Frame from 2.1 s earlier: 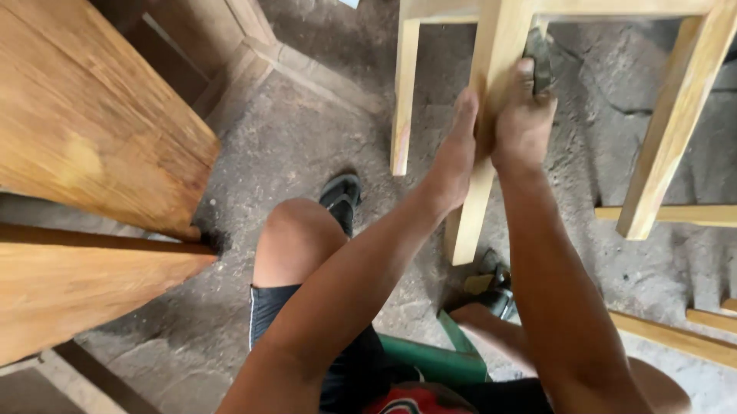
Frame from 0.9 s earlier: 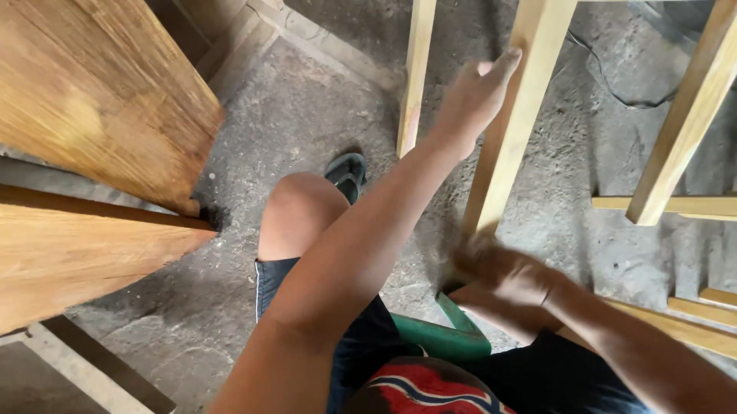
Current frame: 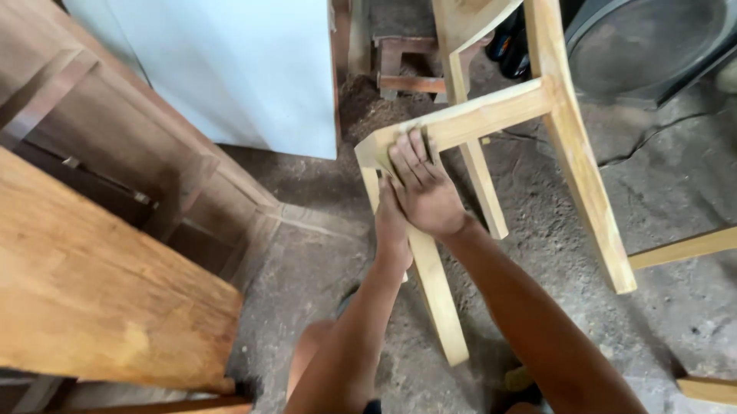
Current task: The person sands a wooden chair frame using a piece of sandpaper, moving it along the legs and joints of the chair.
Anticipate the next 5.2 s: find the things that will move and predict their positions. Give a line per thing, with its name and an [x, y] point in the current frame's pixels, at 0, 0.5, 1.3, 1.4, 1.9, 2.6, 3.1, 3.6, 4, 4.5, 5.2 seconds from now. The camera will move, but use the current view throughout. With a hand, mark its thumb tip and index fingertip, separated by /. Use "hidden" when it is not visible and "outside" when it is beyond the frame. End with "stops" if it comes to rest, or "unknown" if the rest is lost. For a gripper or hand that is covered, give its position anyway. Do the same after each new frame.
light wooden chair frame: [495, 121] [482, 124] [497, 115] [489, 121] [489, 113] [483, 110] [490, 112] [490, 119] [495, 117] stops
folded piece of sandpaper: [409, 149] [504, 104] [445, 135] [522, 97] [466, 111] [456, 110] [459, 143] [507, 122] [455, 139] [554, 85] [451, 123]
left hand: [386, 184]/[408, 182] [417, 172]/[417, 177] [399, 170]/[404, 168] [398, 171]/[404, 167] [398, 169]/[417, 184] [398, 169]/[416, 184] [400, 169]/[413, 175] [400, 170]/[408, 172] [400, 169]/[415, 181] [401, 173]/[415, 185] [397, 176]/[410, 189]
right hand: [431, 164]/[433, 133] [466, 117]/[462, 110] [498, 106]/[499, 101] [494, 101]/[503, 92] [465, 109]/[470, 112] [431, 131]/[436, 122] [469, 154]/[472, 136] [485, 127]/[496, 115] [529, 102]/[535, 108] [500, 107]/[505, 109] [455, 134]/[458, 108]

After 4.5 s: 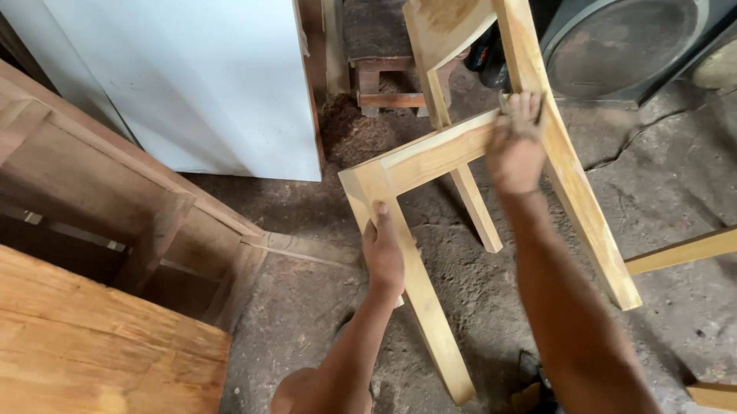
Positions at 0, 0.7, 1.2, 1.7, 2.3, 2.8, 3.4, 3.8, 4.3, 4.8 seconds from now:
light wooden chair frame: [466, 144] [470, 144] [464, 137] [456, 155] [449, 145] [455, 140] [450, 171] [442, 162] [445, 165] [440, 188]
folded piece of sandpaper: [522, 110] [424, 153] [416, 214] [417, 193] [413, 197] [420, 189] [511, 340] [486, 332] [422, 242] [459, 385]
left hand: [378, 206]/[395, 214] [375, 208]/[390, 219] [374, 206]/[383, 213] [383, 207]/[390, 217] [378, 202]/[385, 214] [384, 199]/[390, 203] [440, 278]/[414, 272] [438, 361]/[433, 352] [429, 354]/[428, 338] [457, 387]/[457, 361]
right hand: [471, 133]/[476, 137] [429, 164]/[429, 137] [415, 229]/[412, 240] [399, 198]/[415, 197] [419, 199]/[418, 214] [423, 216]/[425, 206] [522, 352]/[508, 358] [484, 340]/[478, 351] [425, 266]/[421, 272] [469, 378]/[466, 378]

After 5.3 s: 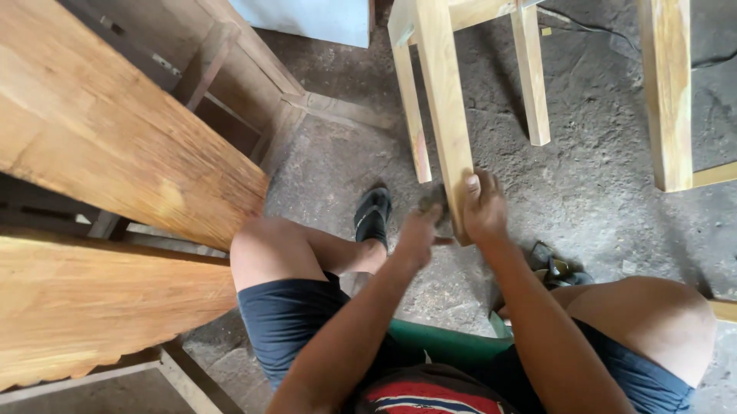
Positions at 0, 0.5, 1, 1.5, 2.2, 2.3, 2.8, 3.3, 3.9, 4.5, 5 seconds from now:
light wooden chair frame: [518, 23] [520, 36] [528, 30] [544, 15] outside outside outside outside [548, 1] [548, 1] [540, 3]
folded piece of sandpaper: [433, 204] [425, 138] [413, 154] [433, 177] [471, 193] [463, 149] [448, 119] outside [447, 218] [570, 231] [719, 150]
left hand: [434, 205]/[440, 199] [425, 136]/[442, 135] [419, 154]/[434, 156] [448, 196]/[448, 189] [481, 196]/[492, 169] [461, 157]/[480, 135] [447, 140]/[468, 127] [432, 60]/[446, 32] [447, 234]/[455, 219] [508, 195]/[485, 153] [475, 125]/[436, 117]
right hand: [473, 179]/[474, 173] [470, 187]/[482, 171] [474, 193]/[463, 192] [475, 187]/[460, 213] [480, 197]/[469, 208] [481, 195]/[468, 211] [480, 197]/[469, 211] [483, 199]/[472, 217] [488, 212]/[492, 197] [561, 232]/[556, 221] [729, 141]/[704, 151]

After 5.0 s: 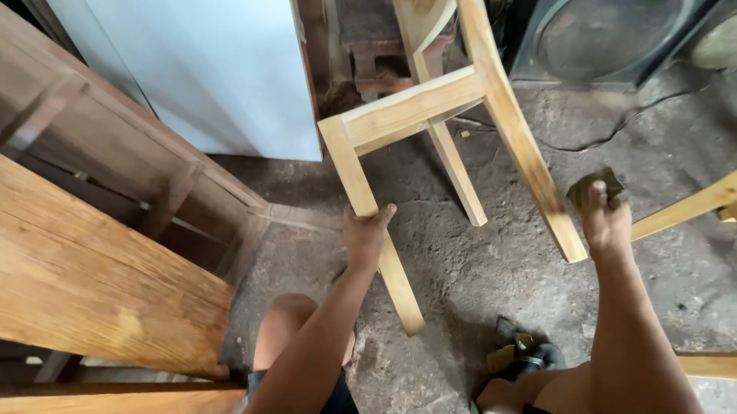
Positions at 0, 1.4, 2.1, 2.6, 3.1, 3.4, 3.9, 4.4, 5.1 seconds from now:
folded piece of sandpaper: [594, 187] [551, 191] [503, 106] [492, 75] [503, 115] [492, 93] [488, 71] [490, 98] [489, 101]
left hand: [395, 205]/[365, 204] [359, 180]/[328, 168] [439, 82]/[417, 97] [435, 77]/[420, 113] [436, 77]/[422, 113] [436, 74]/[422, 103] [436, 79]/[421, 102] [437, 79]/[421, 101] [430, 70]/[411, 91]
right hand: [596, 181]/[587, 189] [542, 189]/[545, 208] [484, 108]/[487, 88] [480, 92]/[482, 73] [485, 114]/[486, 93] [473, 100]/[477, 80] [470, 93]/[475, 79] [472, 100]/[479, 85] [474, 101]/[480, 88]

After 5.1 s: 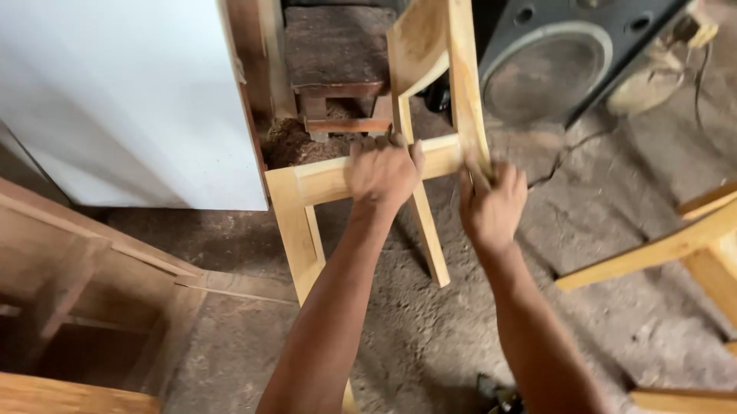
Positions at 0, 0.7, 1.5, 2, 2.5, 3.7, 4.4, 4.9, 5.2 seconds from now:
light wooden chair frame: [397, 167] [392, 165] [394, 155] [395, 190] stops
folded piece of sandpaper: [484, 173] [482, 135] [493, 146] [569, 391] [479, 376] [482, 371] [490, 360] [474, 366] [465, 368]
bunch of worn sandpaper scraps: [493, 393] [493, 393] [493, 393] [493, 393] [493, 393] [478, 369] [491, 398] [468, 359] [453, 374]
left hand: [421, 139]/[395, 157] [419, 140]/[395, 166] [421, 122]/[395, 143] [483, 342]/[475, 267] [486, 391]/[471, 384] [478, 380]/[474, 374] [483, 374]/[488, 356] [477, 358]/[463, 337] [473, 365]/[465, 332]
right hand: [467, 172]/[472, 157] [468, 147]/[474, 127] [478, 154]/[480, 126] [566, 386]/[560, 377] [530, 393]/[526, 399] [477, 377]/[481, 371] [495, 384]/[503, 378] [489, 348]/[488, 337] [477, 365]/[474, 351]

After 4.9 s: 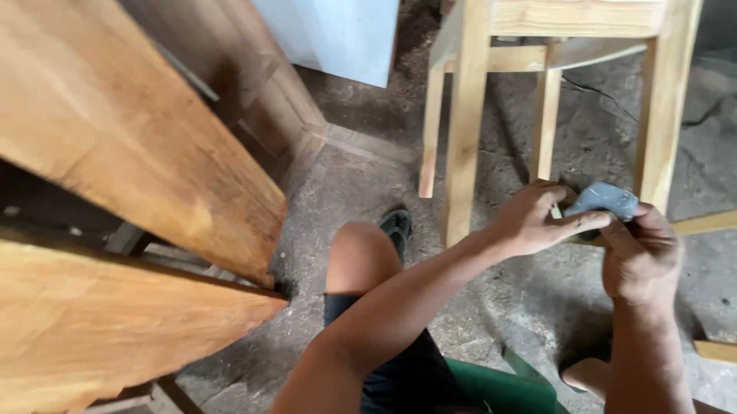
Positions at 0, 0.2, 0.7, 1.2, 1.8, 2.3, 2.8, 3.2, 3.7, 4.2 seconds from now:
light wooden chair frame: [558, 46] [558, 46] [558, 46] [558, 46] [558, 46] [558, 46] [583, 21] [579, 29] [587, 20] [575, 21]
folded piece of sandpaper: [585, 233] [578, 230] [612, 198] [514, 279] [539, 219] [560, 145] [461, 239] [617, 37] [604, 29] [666, 2]
bunch of worn sandpaper scraps: [605, 201] [590, 205] [545, 188] [245, 85] [249, 63] stops
left hand: [598, 220]/[578, 212] [589, 228]/[581, 209] [559, 195]/[559, 174] [266, 95]/[243, 73] [483, 203]/[486, 205] [491, 122]/[487, 128] [459, 79]/[460, 101] [481, 82]/[465, 110] [490, 80]/[467, 113] [483, 85]/[460, 111]
right hand: [608, 222]/[614, 209] [602, 220]/[604, 207] [623, 194]/[597, 190] [535, 266]/[530, 267] [547, 239]/[547, 232] [546, 150]/[548, 123] [462, 251]/[458, 226] [600, 42]/[611, 15] [567, 51]/[575, 28] [644, 4]/outside

